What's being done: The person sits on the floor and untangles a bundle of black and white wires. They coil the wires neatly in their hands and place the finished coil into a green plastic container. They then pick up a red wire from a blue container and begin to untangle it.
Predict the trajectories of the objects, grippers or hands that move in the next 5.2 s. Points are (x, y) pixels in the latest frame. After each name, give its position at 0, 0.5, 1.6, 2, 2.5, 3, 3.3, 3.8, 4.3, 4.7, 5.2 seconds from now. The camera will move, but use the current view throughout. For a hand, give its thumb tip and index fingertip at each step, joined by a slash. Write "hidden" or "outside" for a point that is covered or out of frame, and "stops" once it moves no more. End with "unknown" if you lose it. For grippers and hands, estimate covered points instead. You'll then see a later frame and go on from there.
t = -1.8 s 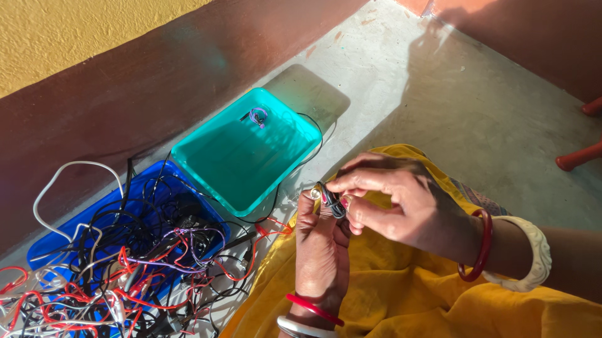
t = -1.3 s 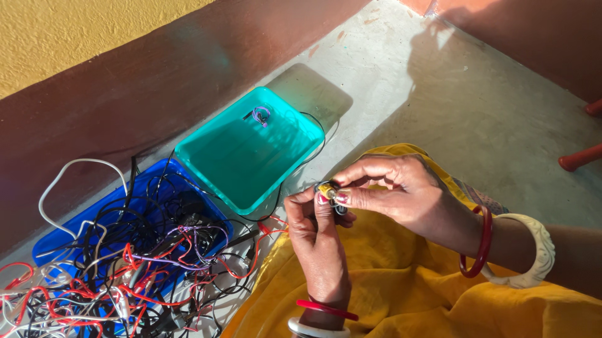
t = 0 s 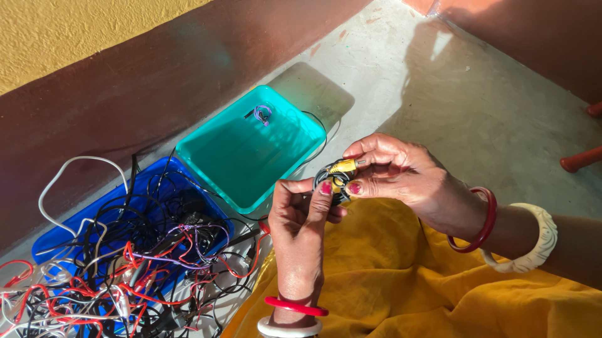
black cable with yellow plugs: (334, 181) (334, 187) (316, 229) (321, 244) (324, 235) (325, 229) (327, 208) (328, 204) (325, 200) (316, 194) (329, 199)
left hand: (326, 185)/(320, 187) (327, 191)/(324, 185) (318, 225)/(343, 214) (323, 241)/(356, 236) (328, 227)/(358, 227) (326, 222)/(357, 218) (287, 186)/(313, 187) (318, 201)/(322, 197) (311, 199)/(315, 184) (297, 198)/(301, 180) (324, 199)/(326, 183)
right hand: (359, 183)/(348, 160) (355, 194)/(341, 172) (338, 225)/(331, 203) (347, 236)/(329, 210) (346, 225)/(338, 206) (343, 221)/(344, 208) (348, 204)/(348, 191) (350, 186)/(338, 170) (357, 190)/(357, 188) (352, 185)/(358, 181) (347, 191)/(329, 172)

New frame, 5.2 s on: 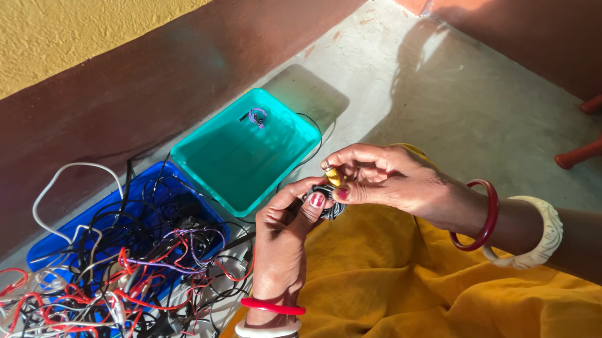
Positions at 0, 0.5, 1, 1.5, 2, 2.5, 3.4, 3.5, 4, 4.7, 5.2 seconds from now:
black cable with yellow plugs: (326, 198) (332, 202) (333, 201) (328, 192) (326, 192) (281, 126) (278, 113) (276, 112) (280, 112) (284, 111) (285, 112)
left hand: (321, 198)/(323, 182) (316, 199)/(322, 192) (321, 194)/(324, 188) (302, 190)/(316, 196) (309, 188)/(320, 188) (186, 198)/(200, 192) (252, 179)/(262, 175) (280, 172)/(290, 171) (331, 219)/(308, 208) (338, 228)/(310, 210) (337, 229)/(307, 209)
right hand: (345, 189)/(327, 171) (351, 194)/(331, 182) (353, 192)/(332, 184) (359, 182)/(336, 176) (355, 190)/(329, 180) (292, 131)/(286, 120) (297, 120)/(287, 120) (298, 118)/(286, 118) (284, 134)/(262, 124) (300, 104)/(281, 96) (309, 116)/(294, 112)

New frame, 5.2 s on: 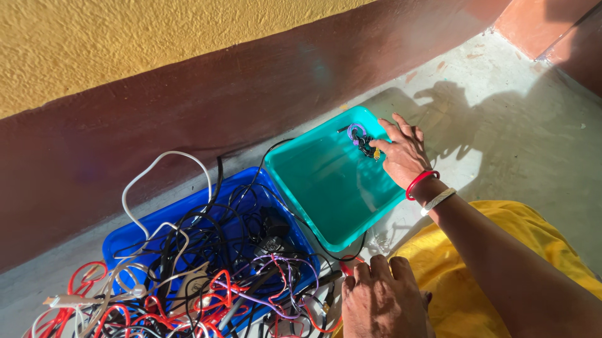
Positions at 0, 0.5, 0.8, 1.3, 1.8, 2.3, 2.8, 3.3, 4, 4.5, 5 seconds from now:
black cable with yellow plugs: (367, 146) (372, 151) (369, 146) (364, 163) stops
thin red wire: (279, 272) (279, 272) (279, 272) (279, 272) (278, 285) (309, 267) (400, 279) (487, 263) (561, 262) outside outside
loose purple wire: (285, 287) (285, 287) (285, 287) (285, 287) (285, 287) (279, 313) (390, 323) (465, 307) (444, 315) (231, 336) outside
left hand: (425, 304)/(389, 269) (426, 306)/(389, 268) (429, 302)/(391, 265) (409, 312)/(383, 274) (378, 329)/(369, 296) (283, 266)/(286, 257) (367, 274)/(354, 264) (432, 324)/(440, 278) (270, 296)/(298, 303) (140, 324)/(141, 316) (542, 323)/(532, 296)
right hand: (391, 156)/(374, 148) (389, 159)/(374, 152) (389, 157)/(371, 148) (298, 208)/(289, 201) (291, 267)/(286, 262) (329, 255)/(329, 252) (418, 279)/(395, 248) (523, 209)/(501, 213) outside outside outside/(601, 272)

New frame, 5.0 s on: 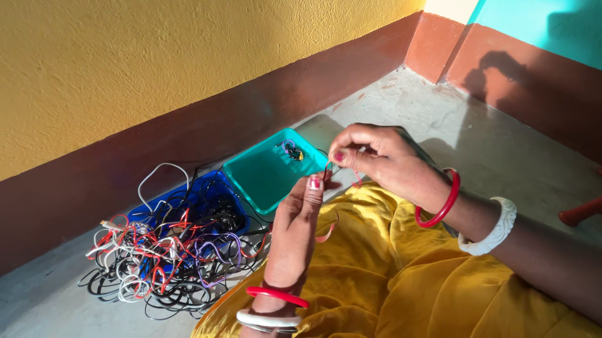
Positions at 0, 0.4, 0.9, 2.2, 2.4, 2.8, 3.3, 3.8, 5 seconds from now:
thin red wire: (330, 171) (315, 175) (316, 199) (320, 208) (308, 222) (337, 221) (325, 218) (325, 217) (307, 187)
left hand: (315, 183)/(331, 182) (310, 190)/(320, 193) (267, 199)/(306, 204) (283, 186)/(293, 184) (287, 188)/(298, 185) (305, 194)/(317, 194) (290, 195)/(303, 193) (319, 236)/(321, 235) (275, 227)/(279, 212)
right hand: (339, 154)/(334, 156) (339, 163)/(349, 177) (339, 190)/(337, 182) (355, 182)/(356, 202) (345, 190)/(338, 229) (343, 188)/(331, 216) (353, 238)/(353, 240) (327, 201)/(337, 207) (311, 239)/(289, 214)

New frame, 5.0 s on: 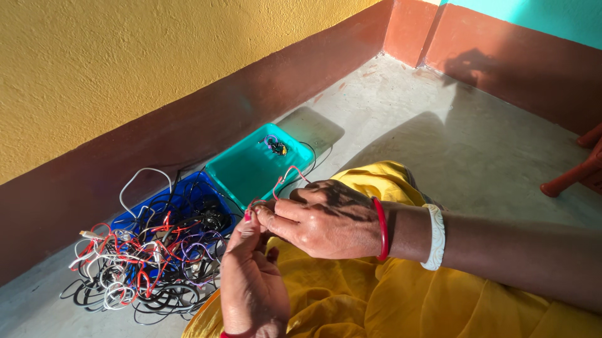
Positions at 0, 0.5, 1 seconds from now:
thin red wire: (280, 181) (270, 223) (303, 216)
left hand: (251, 223)/(255, 209) (222, 214)/(235, 209) (298, 235)/(307, 234)
right hand: (283, 233)/(260, 210) (288, 216)/(293, 209) (299, 206)/(310, 200)

